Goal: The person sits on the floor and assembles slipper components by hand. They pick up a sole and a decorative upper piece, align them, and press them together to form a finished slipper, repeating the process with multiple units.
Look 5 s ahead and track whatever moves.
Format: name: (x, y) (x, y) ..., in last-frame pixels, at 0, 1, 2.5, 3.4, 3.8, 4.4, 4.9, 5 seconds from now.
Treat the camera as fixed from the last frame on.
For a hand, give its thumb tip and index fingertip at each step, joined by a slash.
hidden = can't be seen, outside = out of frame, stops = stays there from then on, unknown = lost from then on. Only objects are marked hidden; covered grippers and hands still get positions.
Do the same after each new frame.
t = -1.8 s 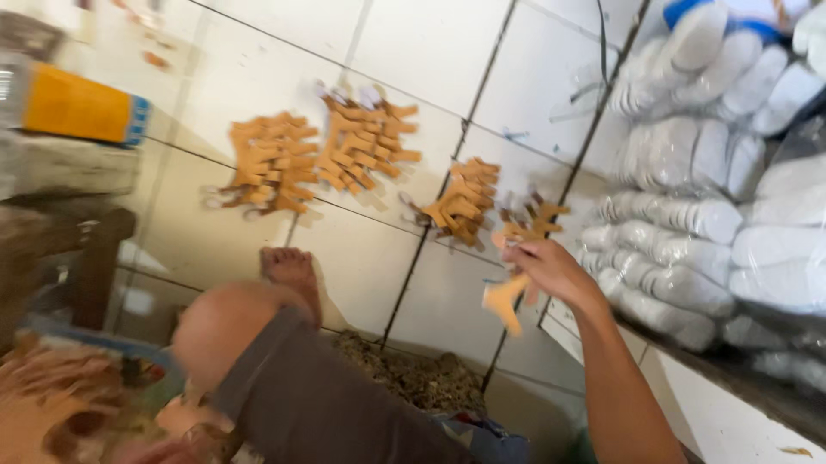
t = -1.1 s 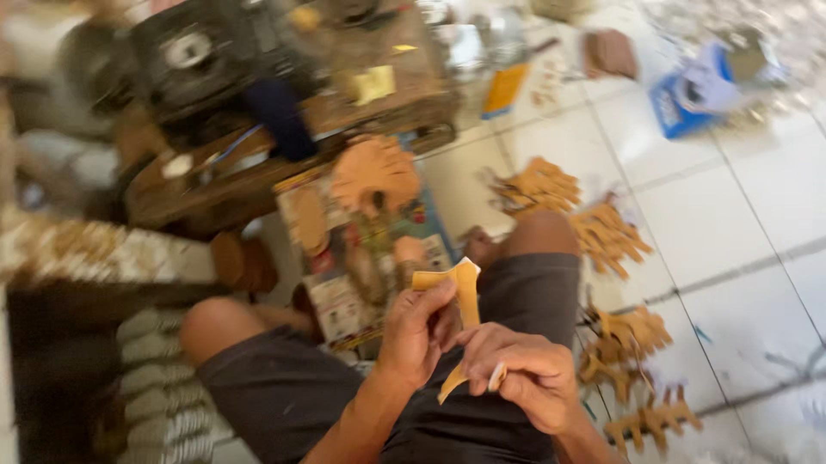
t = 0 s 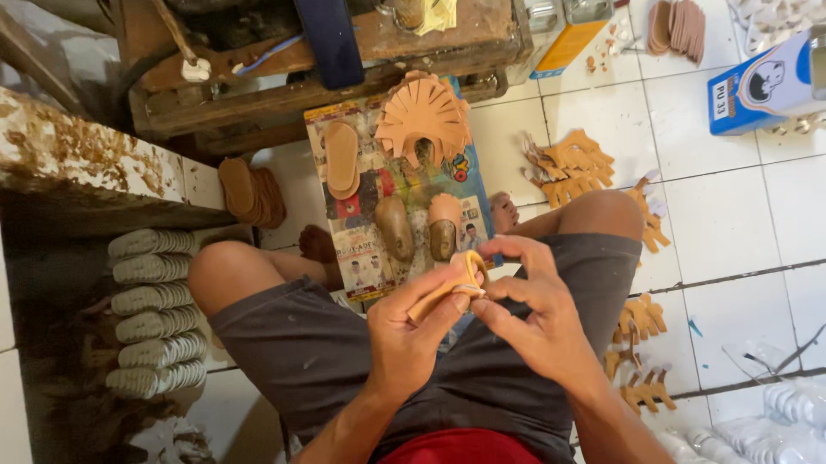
orange leather heel strap piece: (454, 281) (509, 276) (459, 282) (452, 241) (456, 239) (293, 272) (301, 273) (310, 277)
shoe last with tan slipper upper: (444, 226) (432, 226) (416, 276) (432, 208) (444, 198) (310, 288) (318, 288) (319, 290)
left hand: (459, 298)/(454, 261) (433, 212)/(430, 199) (438, 309)/(399, 257) (447, 256)/(426, 244) (446, 257)/(419, 248) (309, 292)/(294, 284) (319, 289)/(309, 284) (317, 288)/(307, 284)
right hand: (481, 312)/(486, 301) (519, 306)/(524, 291) (458, 317)/(469, 284) (484, 242)/(466, 231) (483, 250)/(467, 246) (321, 292)/(300, 275) (317, 279)/(316, 269) (317, 266)/(311, 262)

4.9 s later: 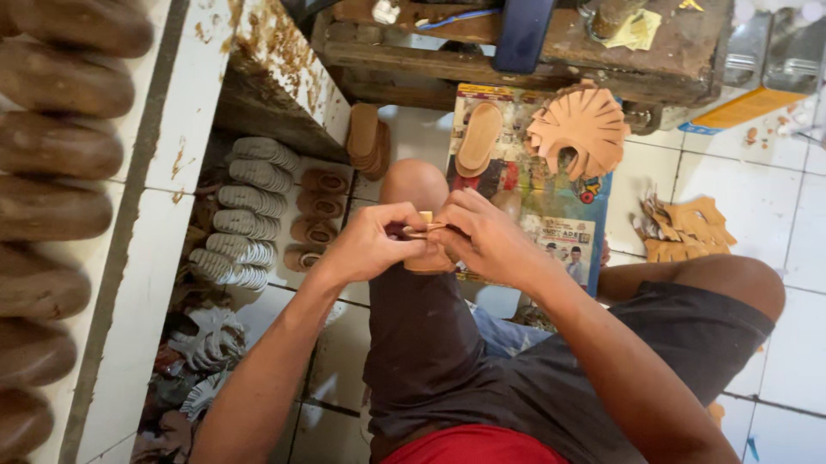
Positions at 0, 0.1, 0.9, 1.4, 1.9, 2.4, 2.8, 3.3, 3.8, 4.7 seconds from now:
orange leather heel strap piece: (423, 228) (430, 235) (428, 250) (430, 267) (432, 276) (464, 271) (472, 248) (448, 286) (423, 245) (437, 259)
shoe last with tan slipper upper: (431, 247) (432, 250) (445, 253) (447, 267) (448, 272) (468, 239) (474, 233) (457, 253) (437, 245) (447, 258)
left hand: (433, 249)/(424, 241) (432, 248)/(423, 240) (431, 279)/(426, 254) (425, 302)/(419, 289) (427, 300)/(420, 287) (420, 271)/(436, 275) (420, 263)/(473, 260) (418, 268)/(462, 270) (423, 268)/(411, 255) (431, 280)/(421, 266)
right hand: (438, 239)/(440, 230) (443, 227)/(436, 222) (442, 270)/(448, 213) (438, 286)/(440, 237) (440, 254)/(437, 245) (458, 205)/(447, 196) (446, 186)/(438, 204) (442, 236)/(475, 223) (442, 246)/(428, 214) (465, 271)/(437, 249)

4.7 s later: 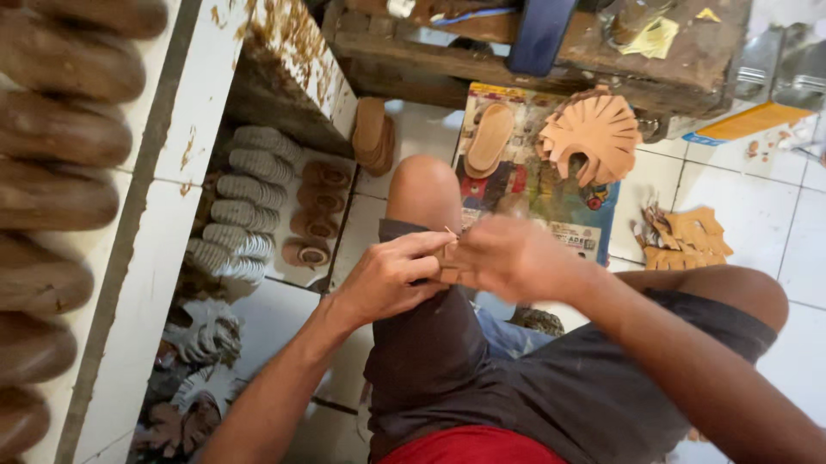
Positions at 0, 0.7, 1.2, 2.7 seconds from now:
orange leather heel strap piece: (447, 262) (451, 251) (528, 263) (502, 269)
shoe last with tan slipper upper: (457, 262) (483, 229) (539, 221) (504, 253)
left hand: (440, 283)/(431, 269) (467, 266)/(445, 243) (519, 265)/(511, 192) (477, 223)/(519, 225)
right hand: (475, 275)/(448, 252) (534, 210)/(554, 159) (552, 262)/(543, 206) (549, 288)/(565, 257)

